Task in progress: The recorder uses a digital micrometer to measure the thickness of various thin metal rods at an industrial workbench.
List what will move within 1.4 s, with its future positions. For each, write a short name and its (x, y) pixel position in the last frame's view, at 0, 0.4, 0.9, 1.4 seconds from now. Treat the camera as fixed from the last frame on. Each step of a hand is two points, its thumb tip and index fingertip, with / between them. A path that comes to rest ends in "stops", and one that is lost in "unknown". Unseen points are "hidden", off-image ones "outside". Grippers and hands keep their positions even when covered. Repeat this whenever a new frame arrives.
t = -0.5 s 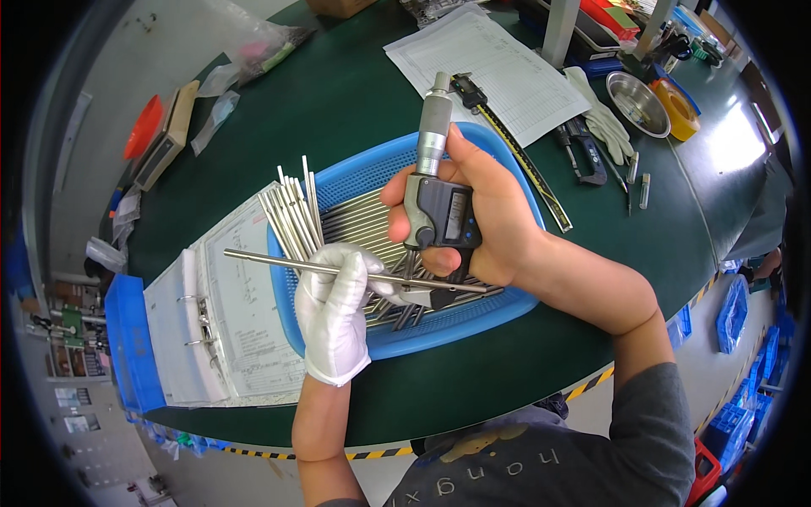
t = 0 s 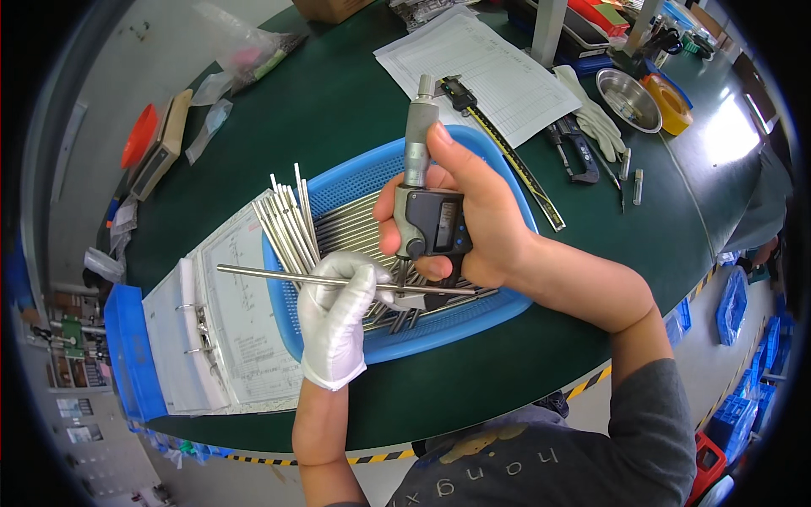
thin metal rod: (345, 283) (323, 284) (323, 285) (307, 283)
left hand: (360, 267)/(372, 274) (331, 270)/(345, 276) (321, 271)/(340, 276) (300, 265)/(317, 274)

